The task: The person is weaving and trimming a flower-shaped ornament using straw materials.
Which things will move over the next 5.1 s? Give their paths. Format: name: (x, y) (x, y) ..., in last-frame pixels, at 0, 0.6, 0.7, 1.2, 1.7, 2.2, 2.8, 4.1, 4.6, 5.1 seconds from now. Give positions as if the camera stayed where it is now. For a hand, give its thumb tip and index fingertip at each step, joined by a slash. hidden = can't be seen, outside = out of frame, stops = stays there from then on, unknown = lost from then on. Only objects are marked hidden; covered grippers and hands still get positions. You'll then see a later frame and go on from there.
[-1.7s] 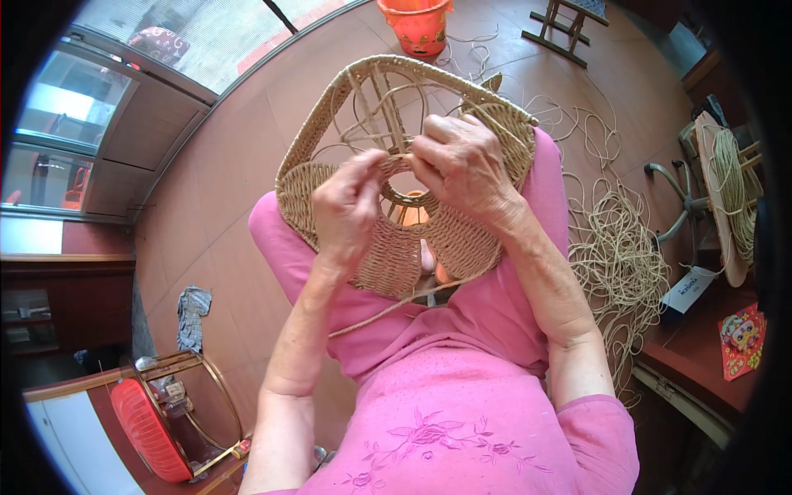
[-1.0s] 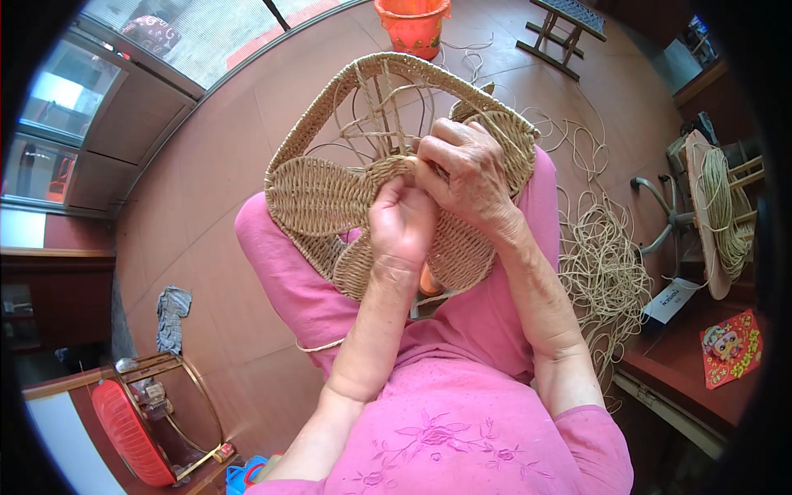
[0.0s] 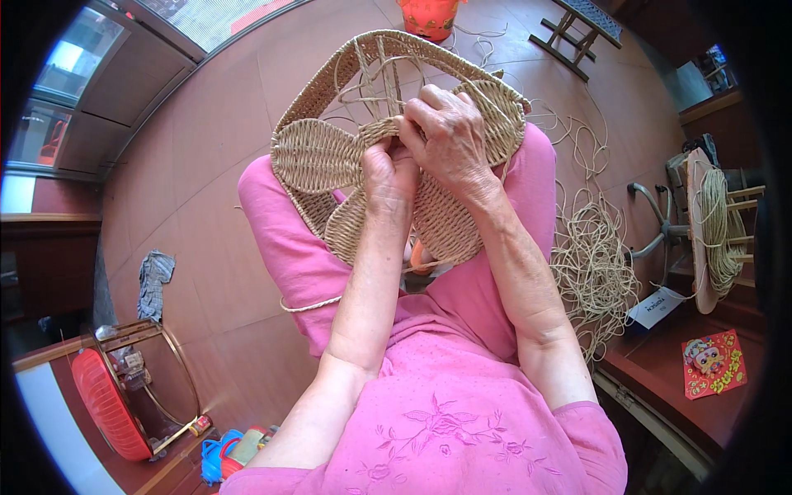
long straw weaving cord: (411, 269) (402, 273) (403, 271) (394, 260) (420, 257) (437, 251) (416, 252) (408, 259) (445, 251) (519, 249)
left hand: (381, 126)/(389, 115) (390, 125)/(390, 109) (391, 126)/(391, 110) (399, 125)/(396, 109) (397, 142)/(391, 123) (398, 148)/(403, 131) (395, 142)/(402, 127) (350, 140)/(360, 132) (357, 139)/(373, 131) (371, 110)/(391, 87)
right hand: (402, 120)/(417, 122) (417, 115)/(428, 118) (421, 115)/(430, 116) (421, 110)/(429, 109) (434, 130)/(438, 124) (425, 128)/(429, 121) (421, 135)/(433, 127) (415, 134)/(418, 118) (483, 113)/(494, 109) (566, 183)/(571, 181)

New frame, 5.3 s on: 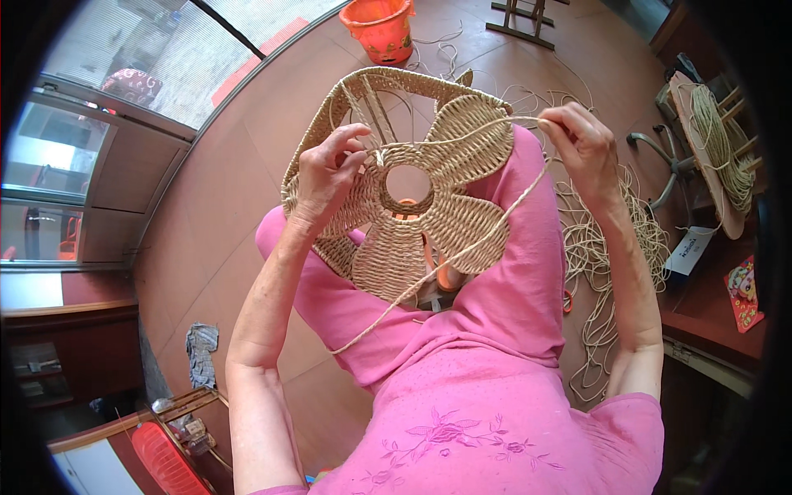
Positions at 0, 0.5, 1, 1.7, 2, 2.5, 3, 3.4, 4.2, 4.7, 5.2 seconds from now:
woven straw flower ornament with frame: (402, 182) (404, 179) (403, 182) (405, 183) (402, 183) (402, 185) (404, 185) (410, 179) (426, 205) stops
long straw weaving cord: (526, 194) (522, 182) (587, 203) (628, 206) (629, 201) (624, 212) (631, 226) (680, 221) (584, 180) (525, 208) (460, 140)
left hand: (360, 154)/(364, 131) (323, 175)/(304, 152) (350, 159)/(351, 132) (389, 165)/(372, 135) (362, 150)/(357, 141) (379, 145)/(364, 144) (400, 158)/(395, 133) (394, 164)/(403, 136) (478, 246)/(475, 206) (236, 212)/(241, 217) (408, 172)/(404, 166)
right hand: (544, 124)/(547, 121) (504, 126)/(505, 126) (596, 145)/(599, 146) (625, 159)/(628, 161) (615, 161)/(617, 166) (615, 169)/(617, 173) (621, 178)/(623, 182) (683, 192)/(685, 192) (500, 321)/(498, 310) (719, 230)/(718, 231) (526, 165)/(506, 179)

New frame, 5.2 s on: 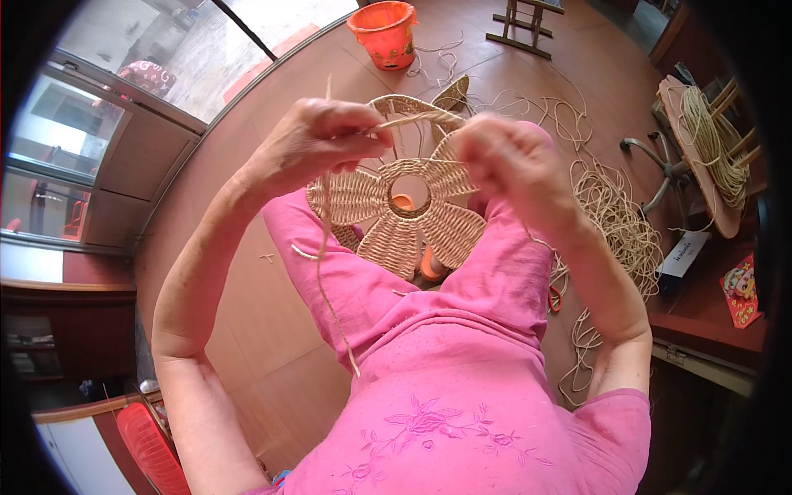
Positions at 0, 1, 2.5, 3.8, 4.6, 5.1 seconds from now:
long straw weaving cord: (421, 118) (585, 132) (523, 167) (530, 172) (564, 206) (619, 168)
left hand: (378, 147)/(377, 144) (178, 212)/(184, 212) (415, 141)/(415, 128) (415, 137)/(404, 107) (534, 194)/(543, 186) (478, 196)/(497, 161)
right hand: (476, 134)/(462, 149) (657, 142)/(651, 149) (430, 145)/(434, 139) (430, 146)/(431, 144) (715, 213)/(720, 199) (732, 246)/(730, 242)

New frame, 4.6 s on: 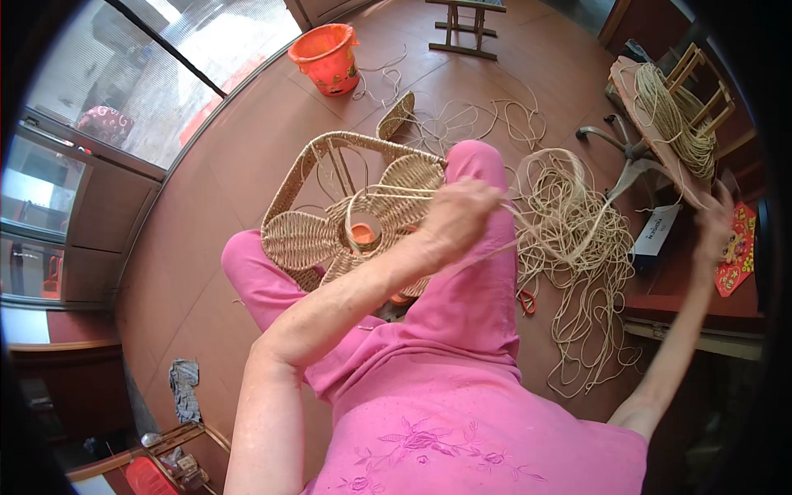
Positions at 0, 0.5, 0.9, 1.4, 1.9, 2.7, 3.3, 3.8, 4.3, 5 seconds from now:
long straw weaving cord: (520, 217) (573, 168) (478, 179) (481, 203) (459, 169) (408, 148) (404, 150) (309, 219) (200, 302) (240, 334)
left hand: (484, 213)/(493, 203) (421, 231)/(433, 196) (361, 204)/(354, 161) (376, 214)/(350, 172) (343, 197)/(324, 166) (312, 193)/(291, 149) (306, 197)/(287, 163) (127, 399)/(121, 395) (146, 390)/(149, 388) (290, 249)/(279, 233)
right hand: (683, 190)/(687, 175) (707, 216)/(704, 212) (480, 209)/(485, 188) (520, 193)/(519, 219) (473, 110)/(468, 98) (336, 178)/(329, 166) (325, 194)/(330, 185) (243, 344)/(237, 342) (286, 285)/(267, 265) (347, 323)/(350, 316)

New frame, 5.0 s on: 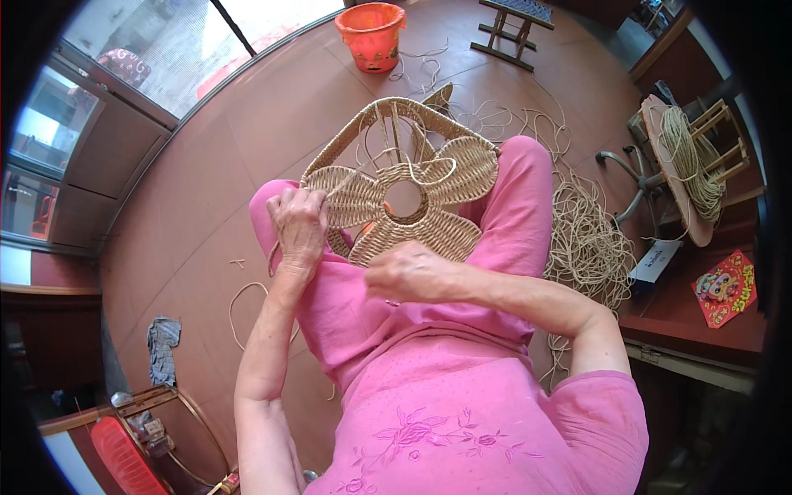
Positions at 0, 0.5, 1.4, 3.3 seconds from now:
long straw weaving cord: (254, 286) (255, 236) (373, 230) (278, 259)
left hand: (326, 203)/(317, 184) (202, 274)/(203, 280) (379, 166)/(374, 163) (122, 370)/(116, 362)
right hand: (377, 290)/(380, 283) (433, 171)/(426, 156) (408, 125)/(400, 137) (239, 390)/(241, 384)

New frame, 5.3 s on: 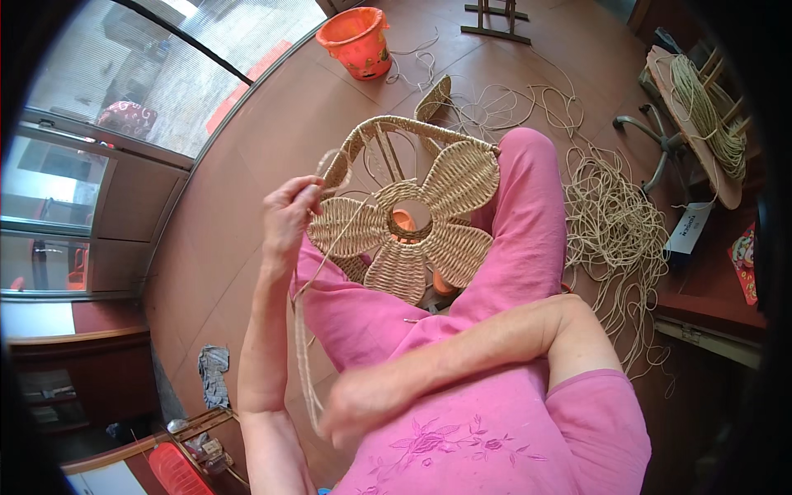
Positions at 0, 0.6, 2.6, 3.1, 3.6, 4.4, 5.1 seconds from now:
long straw weaving cord: (298, 303) (329, 251) (529, 187) (571, 190) (567, 191) (499, 240) (494, 143)
left hand: (313, 184)/(318, 179) (359, 164)/(361, 161) (366, 193)/(370, 186) (383, 191)/(380, 177) (420, 197)/(406, 174) (408, 187)/(414, 183) (489, 175)/(491, 182)
right hand: (337, 411)/(336, 405) (385, 155)/(395, 154) (683, 216)/(686, 202) (665, 202)/(661, 219) (653, 207)/(654, 229) (440, 158)/(428, 173) (581, 48)/(540, 22)

